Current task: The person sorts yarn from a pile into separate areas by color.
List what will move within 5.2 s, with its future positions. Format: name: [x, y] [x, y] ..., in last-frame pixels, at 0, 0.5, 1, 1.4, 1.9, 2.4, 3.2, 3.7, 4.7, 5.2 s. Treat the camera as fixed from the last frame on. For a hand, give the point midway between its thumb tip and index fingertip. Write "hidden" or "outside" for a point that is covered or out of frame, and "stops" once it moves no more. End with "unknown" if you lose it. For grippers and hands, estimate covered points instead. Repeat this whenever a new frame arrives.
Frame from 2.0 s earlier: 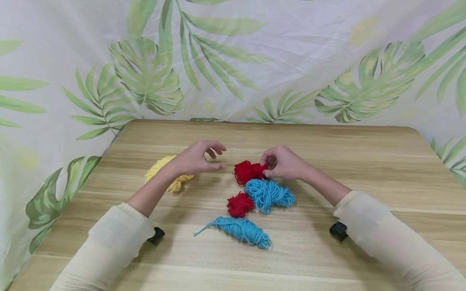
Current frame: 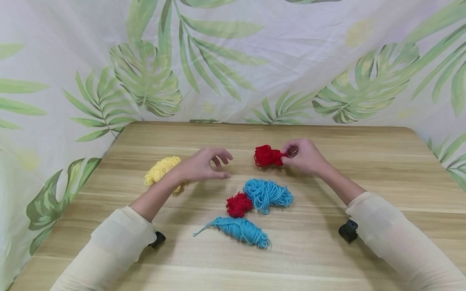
large red yarn bundle: [269, 156] [271, 152] [272, 149] [271, 146] [272, 143] [272, 142] stops
left hand: [222, 168] [225, 172] [227, 175] [227, 180] [229, 185] [231, 189] [233, 199] [232, 201] [228, 201] [227, 199]
right hand: [273, 157] [275, 154] [276, 151] [275, 149] [275, 147] stops

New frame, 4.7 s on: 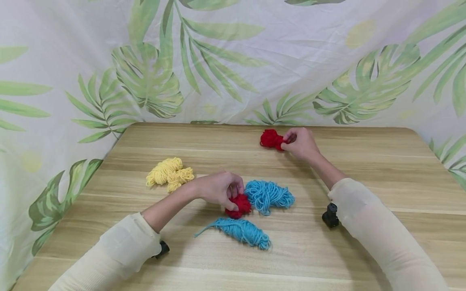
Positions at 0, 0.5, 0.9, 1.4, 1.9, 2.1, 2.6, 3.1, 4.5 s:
small red yarn bundle: [239, 206] [236, 205] [235, 203] [232, 198] [229, 191] [230, 188] [233, 181] [236, 176] [244, 161]
left hand: [229, 202] [228, 200] [227, 197] [224, 194] [220, 186] [220, 183] [223, 177] [226, 174] [234, 158]

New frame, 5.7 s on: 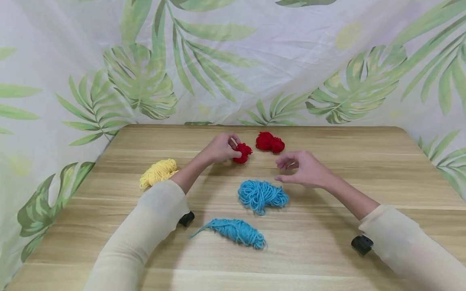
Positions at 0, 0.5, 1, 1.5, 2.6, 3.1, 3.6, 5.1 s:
small red yarn bundle: [242, 153] [246, 149] stops
loose blue yarn bundle: [262, 196] [262, 196] [262, 196] [262, 196] [266, 193] [272, 188] [278, 184] [306, 166]
left hand: [232, 150] [236, 146] [238, 144] [239, 143] [238, 143] [236, 145] [236, 148] [241, 168]
right hand: [267, 171] [269, 179] [268, 187] [267, 194] [274, 187] [280, 183] [286, 179] [316, 164]

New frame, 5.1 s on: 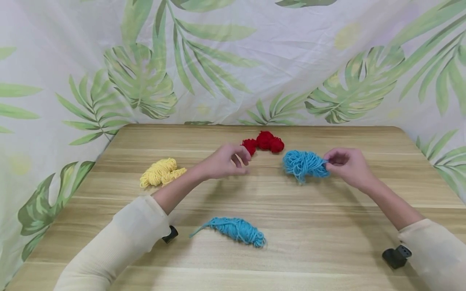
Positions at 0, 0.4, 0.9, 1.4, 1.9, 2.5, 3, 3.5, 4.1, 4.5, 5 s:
loose blue yarn bundle: [305, 165] [312, 159] [323, 155] [333, 154] [337, 152] [346, 153] stops
tapered blue yarn bundle with tail: [237, 230] [237, 230] [237, 230] [237, 230] [237, 230] [237, 230] [237, 230] [238, 229] [241, 225] [248, 215] [255, 205]
left hand: [241, 167] [244, 177] [247, 190] [246, 201] [242, 210] [240, 212] [241, 222] [237, 229] [240, 223] [246, 213] [252, 203]
right hand: [315, 163] [321, 159] [332, 156] [342, 156] [346, 155] [352, 154] [354, 155] stops

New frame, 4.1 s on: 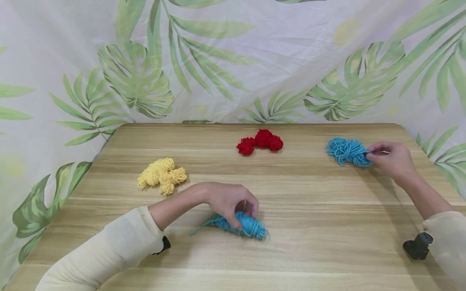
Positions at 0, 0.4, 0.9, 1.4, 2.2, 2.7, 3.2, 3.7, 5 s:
tapered blue yarn bundle with tail: [240, 225] [246, 215] [254, 204] [258, 199] [272, 184] [278, 180] [285, 178] [292, 176] [309, 164]
left hand: [238, 224] [245, 213] [251, 203] [255, 196] [267, 181] [272, 176] [278, 173] [286, 171] [301, 158]

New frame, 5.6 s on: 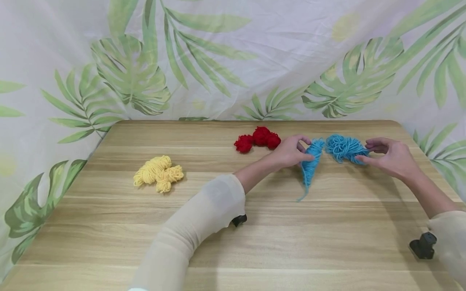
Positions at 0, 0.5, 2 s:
tapered blue yarn bundle with tail: [312, 158] [315, 157] [323, 154]
left hand: [303, 151] [305, 150] [311, 147]

